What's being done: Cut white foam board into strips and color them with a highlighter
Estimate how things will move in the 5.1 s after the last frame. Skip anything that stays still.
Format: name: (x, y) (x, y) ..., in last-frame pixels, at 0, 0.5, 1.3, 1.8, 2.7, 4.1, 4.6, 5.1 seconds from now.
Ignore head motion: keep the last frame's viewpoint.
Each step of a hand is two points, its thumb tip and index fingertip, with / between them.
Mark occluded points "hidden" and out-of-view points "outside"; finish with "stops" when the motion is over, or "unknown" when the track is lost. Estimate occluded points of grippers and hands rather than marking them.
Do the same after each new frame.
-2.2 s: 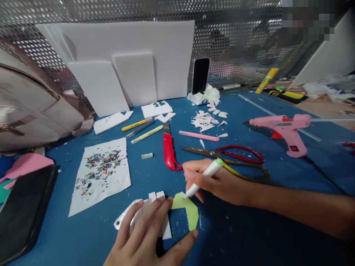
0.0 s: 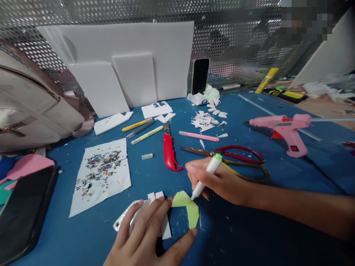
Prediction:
white highlighter with green end: (207, 176) (206, 174) (207, 170) (210, 170) (213, 171) (208, 176) stops
right hand: (185, 168)/(196, 191) (185, 168)/(197, 189) (186, 163)/(198, 184) (189, 158)/(201, 183) (189, 163)/(204, 185) (185, 171)/(199, 192) (187, 168)/(200, 190) (185, 171)/(199, 192)

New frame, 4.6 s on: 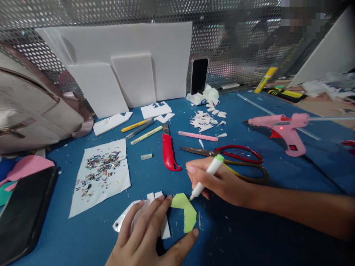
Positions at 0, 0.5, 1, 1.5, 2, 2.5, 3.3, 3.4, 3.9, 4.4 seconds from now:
white highlighter with green end: (207, 177) (206, 175) (208, 181) (206, 183) (204, 183) (204, 184) (211, 195) (210, 195) (212, 198) (210, 187)
right hand: (186, 168)/(199, 190) (184, 171)/(198, 191) (184, 173)/(200, 195) (182, 182)/(198, 198) (181, 187)/(198, 196) (182, 189)/(199, 199) (187, 202)/(208, 205) (187, 200)/(207, 205) (188, 206)/(207, 213) (186, 185)/(205, 206)

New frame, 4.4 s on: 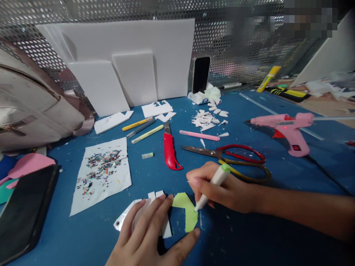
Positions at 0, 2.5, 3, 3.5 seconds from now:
right hand: (188, 185)/(207, 205) (185, 188)/(201, 197) (185, 186)/(201, 196) (189, 199)/(208, 203)

